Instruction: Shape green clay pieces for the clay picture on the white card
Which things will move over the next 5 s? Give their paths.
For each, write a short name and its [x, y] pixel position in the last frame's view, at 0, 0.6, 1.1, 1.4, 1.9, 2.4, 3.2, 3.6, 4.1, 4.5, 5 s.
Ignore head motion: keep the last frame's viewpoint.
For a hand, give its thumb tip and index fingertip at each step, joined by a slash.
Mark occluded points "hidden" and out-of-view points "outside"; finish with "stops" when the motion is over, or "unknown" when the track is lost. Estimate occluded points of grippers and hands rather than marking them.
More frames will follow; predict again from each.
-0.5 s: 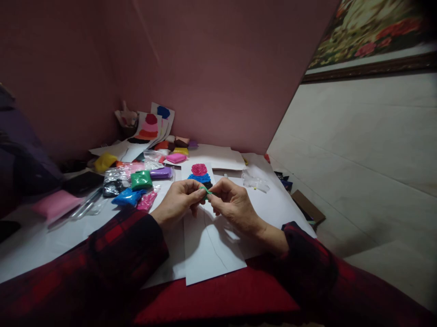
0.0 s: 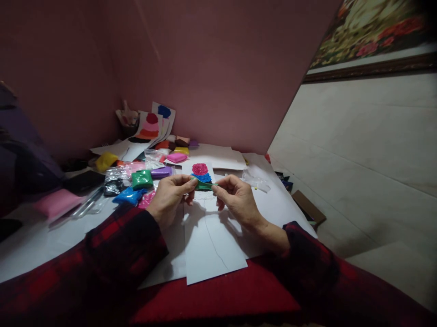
left hand: [205, 180]/[199, 186] [216, 190]/[209, 194] [217, 190]/[209, 197] [214, 191]/[206, 195] [205, 180]/[198, 185] [213, 189]/[210, 185] [213, 191]/[209, 194] [214, 190]/[207, 194] [199, 174]/[193, 178] [214, 189]/[207, 184] [214, 192]/[209, 193]
right hand: [212, 186]/[218, 189] [204, 194]/[209, 189] [206, 192]/[211, 196] [206, 193]/[212, 197] [214, 186]/[221, 189] [209, 189]/[212, 189] [206, 194]/[210, 193] [209, 194]/[213, 195] [219, 183]/[221, 183] [212, 188]/[213, 190] [211, 189]/[210, 191]

